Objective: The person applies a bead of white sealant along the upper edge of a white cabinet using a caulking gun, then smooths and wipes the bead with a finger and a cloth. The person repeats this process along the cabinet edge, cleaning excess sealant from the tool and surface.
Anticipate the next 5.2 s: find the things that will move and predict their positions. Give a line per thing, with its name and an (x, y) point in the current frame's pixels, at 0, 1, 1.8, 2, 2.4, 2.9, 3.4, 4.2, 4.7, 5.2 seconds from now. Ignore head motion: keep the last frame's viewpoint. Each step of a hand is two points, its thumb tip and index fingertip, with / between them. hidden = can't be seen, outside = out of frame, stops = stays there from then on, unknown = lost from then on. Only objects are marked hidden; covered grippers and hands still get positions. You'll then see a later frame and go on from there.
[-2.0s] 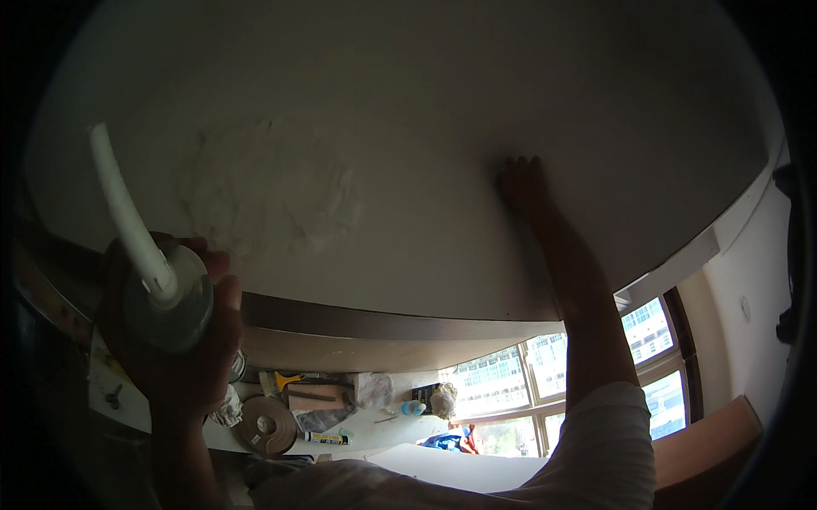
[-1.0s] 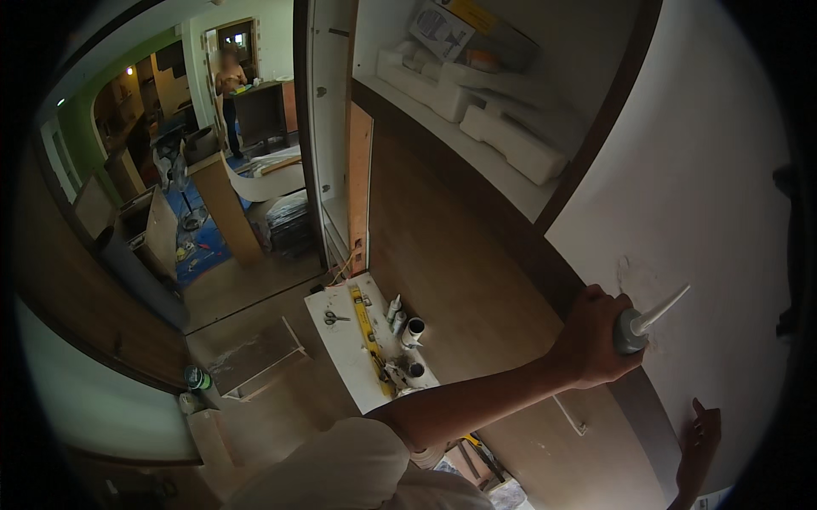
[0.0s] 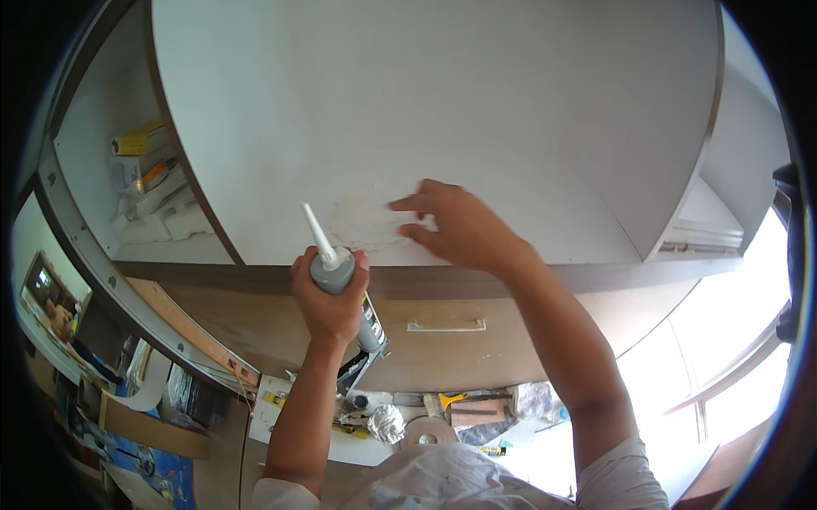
caulking gun with white sealant tube: (355, 310) (354, 312) (462, 378) (465, 378) (462, 375) (453, 365) (463, 352) (447, 353) (454, 351) (418, 333)
left hand: (362, 259)/(344, 262) (360, 266)/(337, 247) (378, 347)/(402, 310) (387, 352)/(410, 315) (388, 344)/(409, 314) (385, 334)/(399, 307) (429, 323)/(416, 294) (488, 356)/(458, 330) (486, 353)/(460, 331) (449, 332)/(420, 309)
right hand: (410, 229)/(399, 210) (456, 336)/(460, 334) (485, 447)/(473, 435) (491, 443)/(481, 437) (491, 435)/(482, 434) (489, 426)/(480, 430) (497, 418)/(484, 423) (471, 358)/(474, 316) (488, 322)/(486, 302) (557, 254)/(549, 225)

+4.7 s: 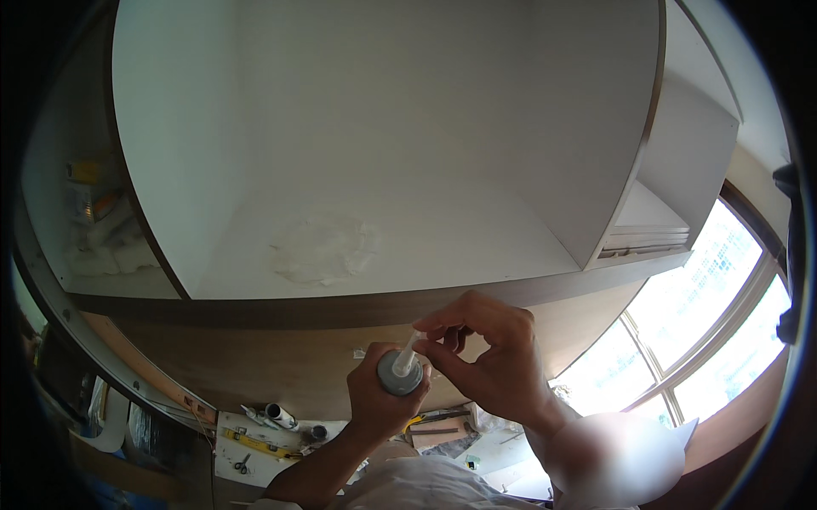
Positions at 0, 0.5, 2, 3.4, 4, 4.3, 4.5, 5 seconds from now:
caulking gun with white sealant tube: (400, 374) (362, 359) (298, 319) stops
left hand: (431, 373)/(403, 354) (392, 356)/(362, 336) (319, 317)/(298, 282) (318, 314)/(295, 281) (325, 316)/(295, 282) (324, 316)/(297, 279) stops
right hand: (426, 343)/(422, 324) (491, 272)/(481, 245) (525, 178)/(525, 184) (529, 189)/(536, 184) (540, 187)/(542, 184) (530, 176)/(525, 179) (525, 178)/(525, 179) (522, 182)/(530, 174)

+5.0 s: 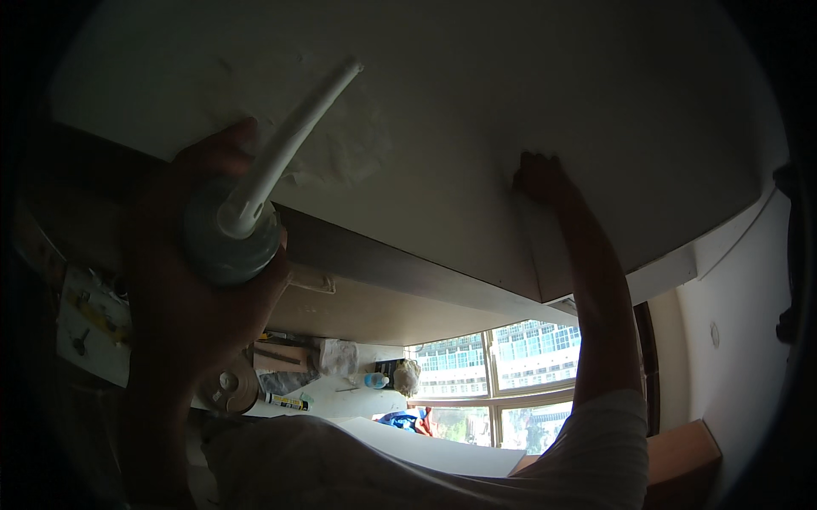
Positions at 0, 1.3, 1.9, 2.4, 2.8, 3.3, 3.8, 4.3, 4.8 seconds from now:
caulking gun with white sealant tube: (232, 231) (225, 218) (218, 223) (211, 216) (239, 341) (507, 345) (475, 353) (464, 349) (451, 344)
left hand: (258, 241)/(250, 143) (260, 225)/(253, 134) (261, 229)/(256, 144) (250, 224)/(235, 140) (275, 254)/(260, 148) (594, 273)/(573, 241) (558, 313)/(547, 278) (544, 313)/(535, 279) (523, 316)/(514, 283)
right hand: (515, 177)/(524, 174) (525, 216)/(536, 208) (301, 172)/(298, 110) (331, 209)/(341, 160) (393, 386)/(387, 374) (437, 454)/(400, 414) (420, 426)/(397, 432) (414, 421)/(391, 429) (407, 401)/(368, 399)

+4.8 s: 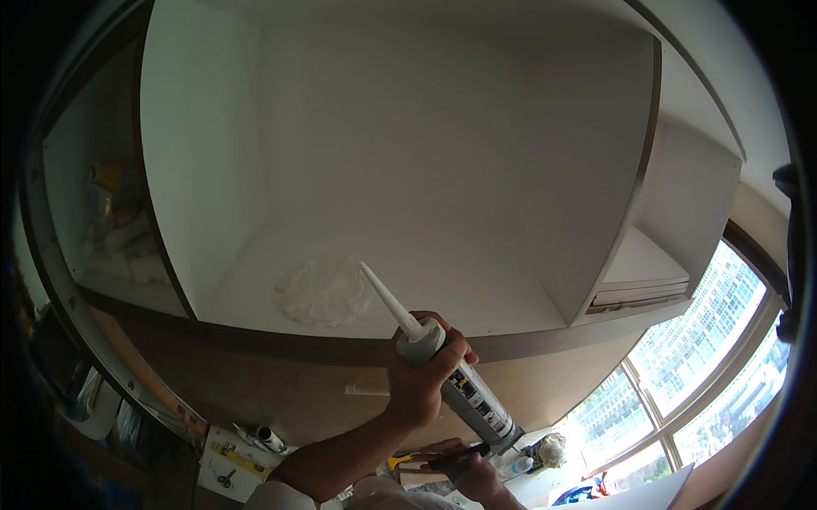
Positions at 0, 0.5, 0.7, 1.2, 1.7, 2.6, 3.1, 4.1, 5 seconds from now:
caulking gun with white sealant tube: (462, 389) (430, 397) (429, 401) (428, 397) (331, 369) (306, 354) (303, 351) (302, 352) (320, 351)
left hand: (461, 344)/(445, 326) (460, 400)/(440, 376) (456, 407)/(437, 380) (447, 406)/(429, 379) (354, 368)/(328, 342) (326, 352)/(303, 322) (324, 350)/(300, 322) (322, 352)/(301, 323) (340, 354)/(312, 318)
right hand: (471, 451)/(441, 456) (488, 408)/(493, 365) (467, 402)/(469, 365) (480, 389)/(476, 361) (537, 251)/(526, 256) (533, 250)/(539, 250) (540, 253)/(537, 257) (559, 282)/(566, 279) (525, 237)/(528, 231)

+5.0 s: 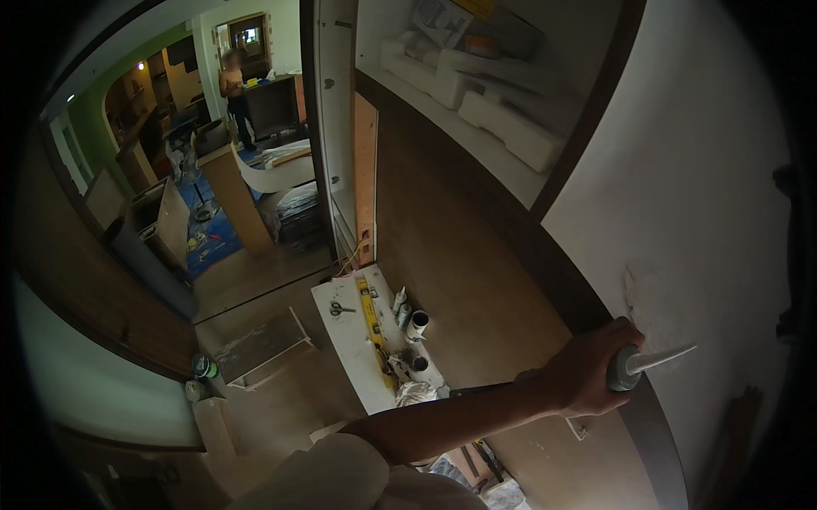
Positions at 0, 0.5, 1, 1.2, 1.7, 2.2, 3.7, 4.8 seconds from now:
caulking gun with white sealant tube: (615, 372) (607, 367) (598, 357) (600, 357) (597, 359) (613, 390) (623, 432) (740, 395)
left hand: (624, 391)/(643, 343) (616, 383)/(632, 343) (608, 374)/(629, 337) (609, 372)/(630, 337) (610, 380)/(625, 341) (619, 408)/(651, 365) (639, 392)/(654, 347) unknown
right hand: (734, 411)/(738, 408) (727, 431)/(729, 433) (713, 475)/(715, 472) (702, 495)/(707, 489) (699, 405)/(696, 384) (669, 362)/(666, 339) (505, 494)/(510, 478) (695, 485)/(695, 463)

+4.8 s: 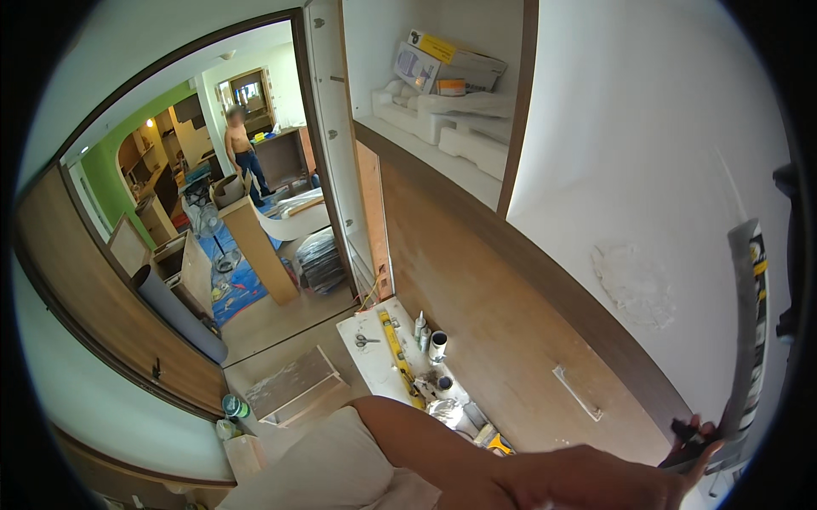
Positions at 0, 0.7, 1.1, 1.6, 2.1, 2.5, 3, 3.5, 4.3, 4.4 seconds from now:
caulking gun with white sealant tube: (748, 334) (758, 302) (745, 300) (749, 298) (748, 289) (752, 296) (750, 287) (744, 278) (749, 299) (749, 298)
right hand: (722, 437)/(718, 416) (760, 355)/(753, 336) (754, 360)/(746, 342) (757, 365)/(750, 341) (760, 363)/(753, 343) (759, 363)/(753, 342) (759, 365)/(756, 344) (758, 361)/(753, 342) (760, 368)/(755, 349) (761, 368)/(756, 349)

